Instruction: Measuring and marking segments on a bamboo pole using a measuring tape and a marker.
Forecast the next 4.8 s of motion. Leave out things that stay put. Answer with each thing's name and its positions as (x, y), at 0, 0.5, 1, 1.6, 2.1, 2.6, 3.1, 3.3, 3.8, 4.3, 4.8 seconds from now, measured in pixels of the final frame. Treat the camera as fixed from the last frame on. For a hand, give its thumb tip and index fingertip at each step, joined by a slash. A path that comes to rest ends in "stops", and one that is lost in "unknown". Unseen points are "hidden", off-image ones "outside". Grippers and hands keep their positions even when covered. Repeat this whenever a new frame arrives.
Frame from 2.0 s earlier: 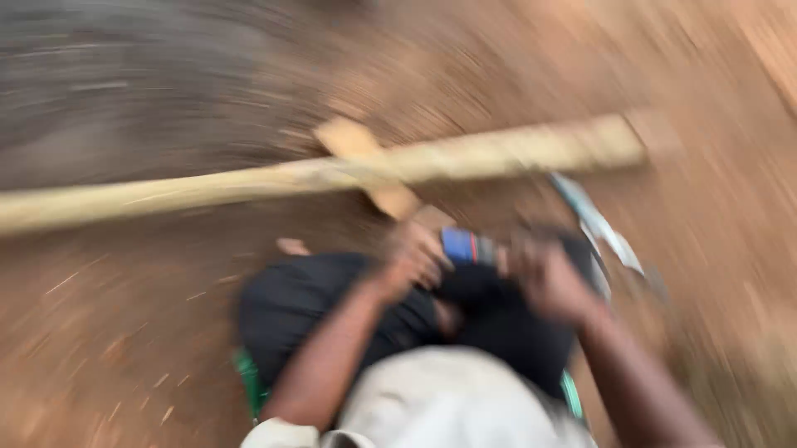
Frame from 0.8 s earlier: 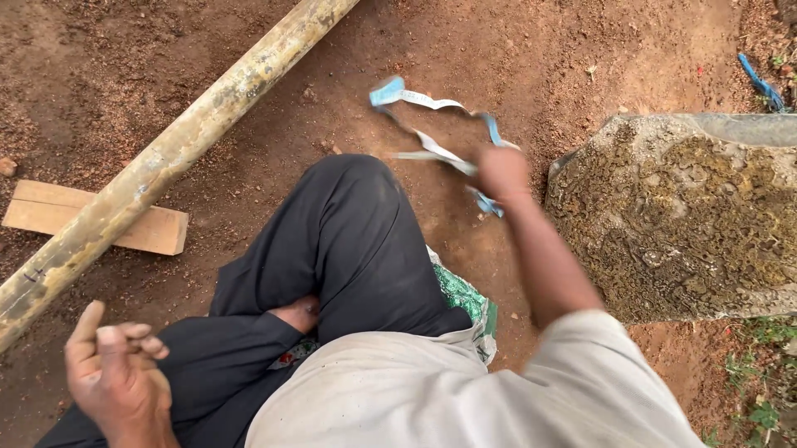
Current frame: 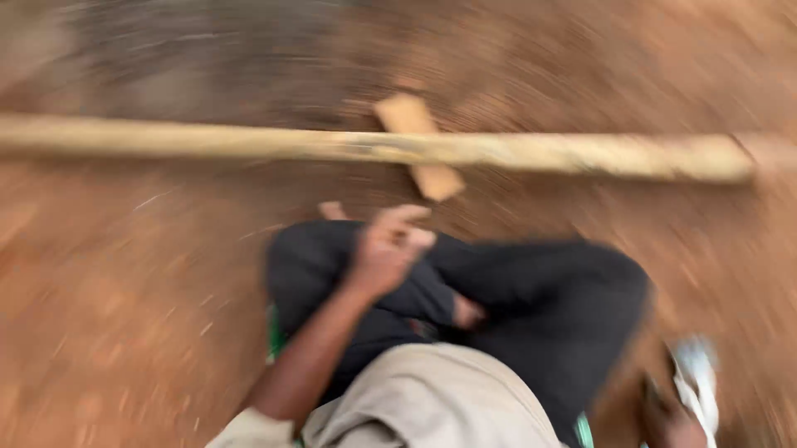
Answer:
blue and white measuring tape: (695, 380) (611, 333) (519, 281) (586, 195) (568, 217) (574, 221) (541, 260) (532, 264) (534, 268) (547, 255) (542, 260)
left hand: (428, 238)/(423, 213) (544, 273)/(551, 250) (511, 274)/(518, 266) (253, 265)/(239, 267) outside (91, 295)/outside (222, 254)/(164, 228) (260, 245)/(215, 209) (216, 236)/(114, 225) outside (9, 312)/outside
right hand: (639, 347)/(648, 328) (535, 218)/(543, 206) (565, 276)/(556, 265) (608, 169)/(604, 172) (589, 163)/(583, 158) (583, 193)/(581, 191) (551, 216)/(550, 212) (539, 216)/(536, 208) (542, 227)/(543, 221) (552, 222)/(553, 219) (548, 227)/(550, 225)

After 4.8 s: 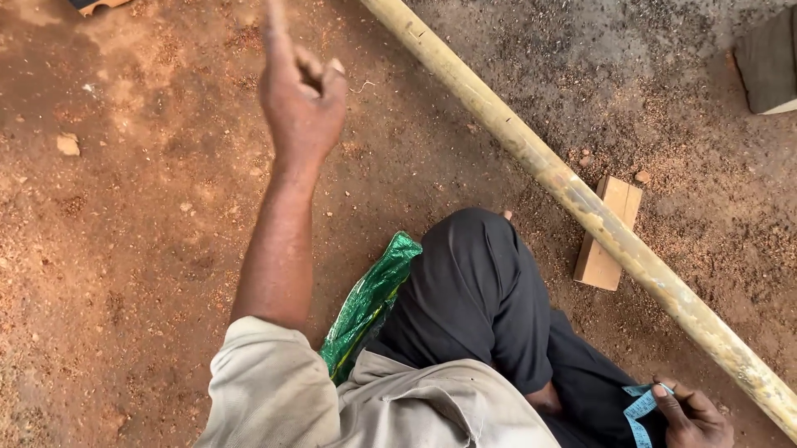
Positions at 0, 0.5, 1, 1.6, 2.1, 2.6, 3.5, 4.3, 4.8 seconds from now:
blue and white measuring tape: (640, 407) (637, 407) (631, 408) (615, 399) outside outside (695, 444) (631, 404) (618, 392)
left hand: (328, 66)/outside (384, 106)/(347, 45) (436, 138)/(417, 77) (503, 197)/(520, 157) (501, 205)/(529, 153) (496, 207)/(524, 153) (620, 390)/(626, 388) (602, 376)/(609, 367) (609, 381)/(614, 370)
right hand: (657, 387)/(659, 387) (656, 388)/(657, 387) (646, 377)/(649, 372) (630, 362)/(639, 369) (617, 298)/(625, 295) (654, 310)/(654, 305) (610, 382)/(659, 350) (595, 395)/(601, 391) (623, 414)/(614, 398)

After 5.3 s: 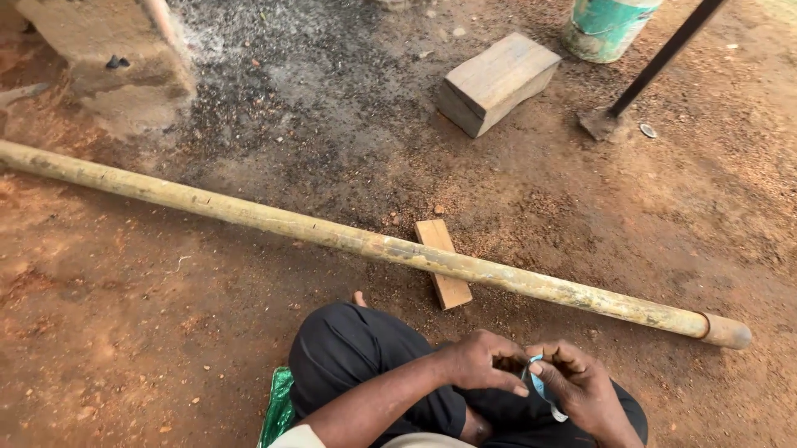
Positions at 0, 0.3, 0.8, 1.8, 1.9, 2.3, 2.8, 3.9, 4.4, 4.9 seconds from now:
blue and white measuring tape: (538, 377) (513, 350) (505, 339) (528, 341) (536, 312) (547, 343) (574, 340) (570, 339) (556, 335) (560, 334)
left hand: (518, 394)/(520, 372) (513, 374)/(523, 352) (509, 342)/(513, 334) (501, 302)/(492, 301) (512, 309)/(506, 307) (541, 328)/(548, 325) (557, 335)/(577, 339) (576, 361)/(579, 327) (577, 362)/(575, 335) (576, 358)/(572, 336)
right hand: (532, 368)/(526, 357) (514, 355)/(517, 346) (525, 353)/(521, 338) unknown

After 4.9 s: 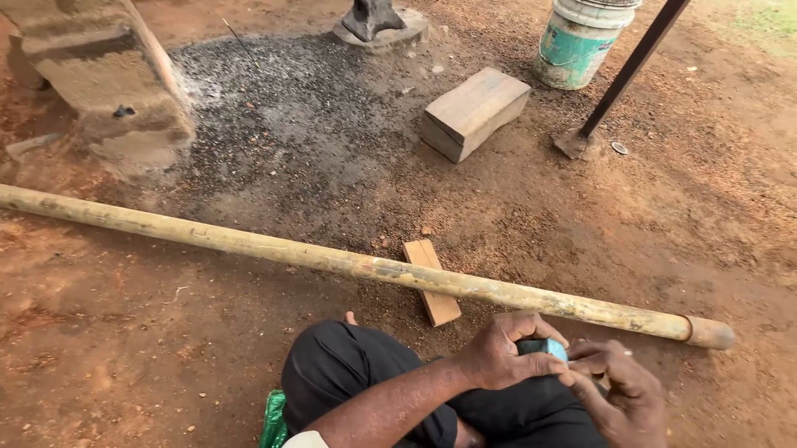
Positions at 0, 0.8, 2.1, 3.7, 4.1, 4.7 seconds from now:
blue and white measuring tape: (548, 351) (549, 350) (566, 363) hidden (562, 290) (543, 316)
left hand: (561, 371)/(558, 351) (567, 379)/(572, 343) (567, 381)/(569, 354) unknown
right hand: (570, 378)/(579, 369) (565, 379)/(581, 354) (580, 376)/(599, 372) unknown

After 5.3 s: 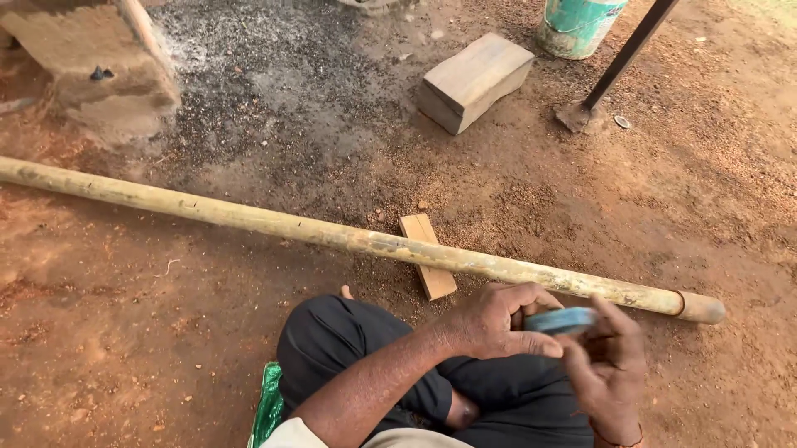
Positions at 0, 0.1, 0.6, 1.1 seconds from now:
blue and white measuring tape: (559, 321) (577, 324) (578, 326) (558, 327)
right hand: (562, 339)/(587, 313) (576, 332)/(600, 311) (579, 334)/(603, 323) (562, 341)/(581, 333)

